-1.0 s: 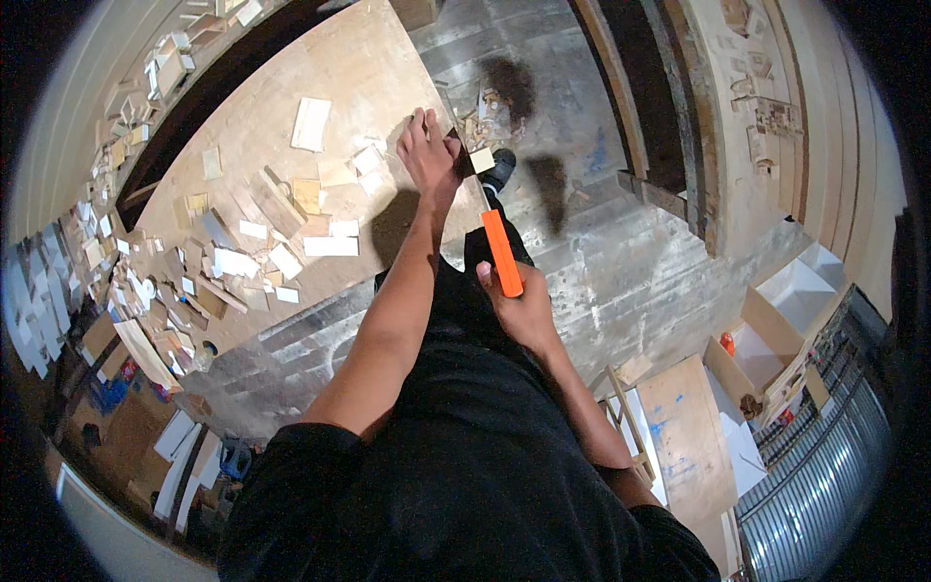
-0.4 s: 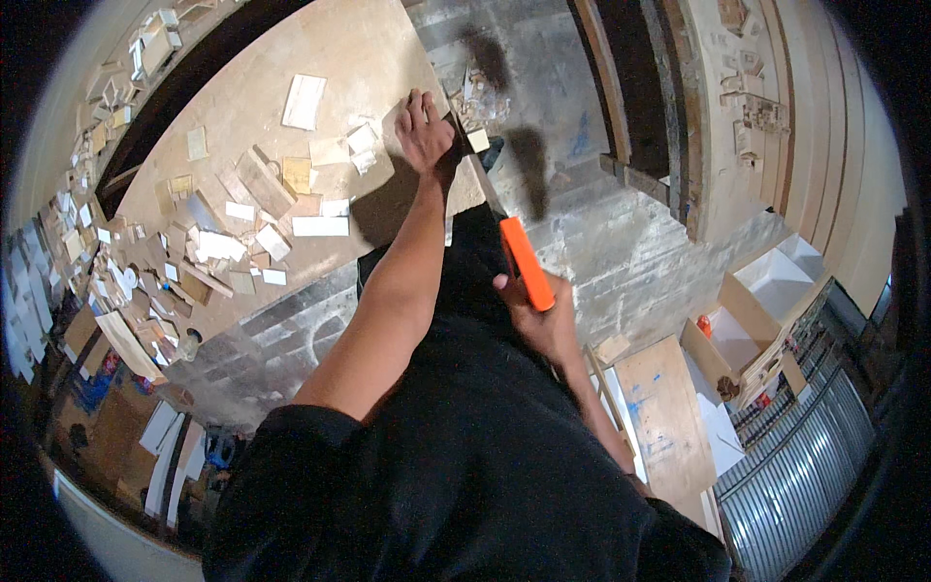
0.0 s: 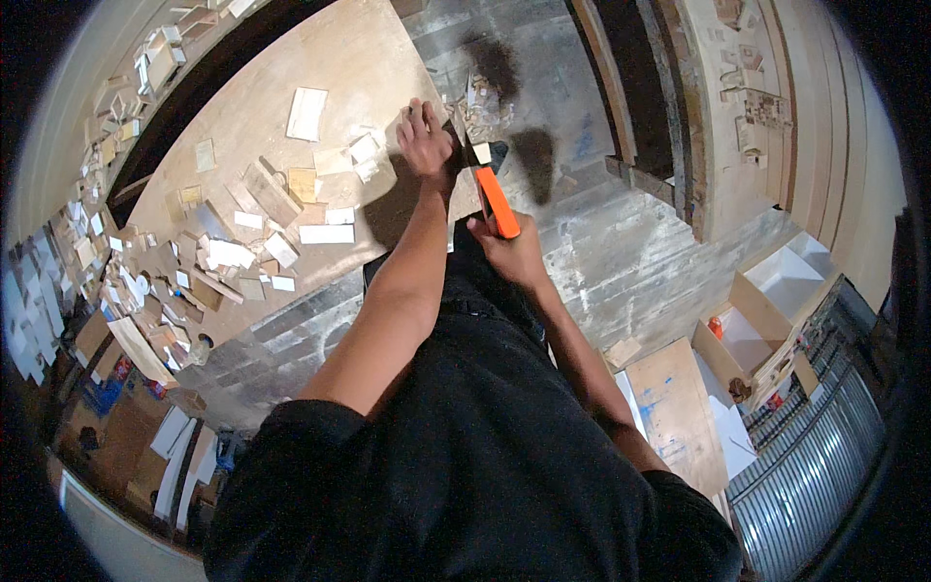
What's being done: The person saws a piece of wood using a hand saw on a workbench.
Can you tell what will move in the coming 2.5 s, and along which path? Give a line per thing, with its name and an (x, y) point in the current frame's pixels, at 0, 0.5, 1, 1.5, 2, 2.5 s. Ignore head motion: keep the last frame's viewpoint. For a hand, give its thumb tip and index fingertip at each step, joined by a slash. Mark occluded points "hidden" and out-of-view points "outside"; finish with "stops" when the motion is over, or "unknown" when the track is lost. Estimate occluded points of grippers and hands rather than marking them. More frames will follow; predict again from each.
hand saw with orange handle: (489, 186) (483, 179) (486, 188) (486, 189) (485, 185) (496, 153)
right hand: (468, 225)/(491, 235) (464, 225)/(497, 237) (473, 230)/(502, 245) (476, 235)/(496, 244) (467, 227)/(485, 230) (463, 124)/(472, 150)

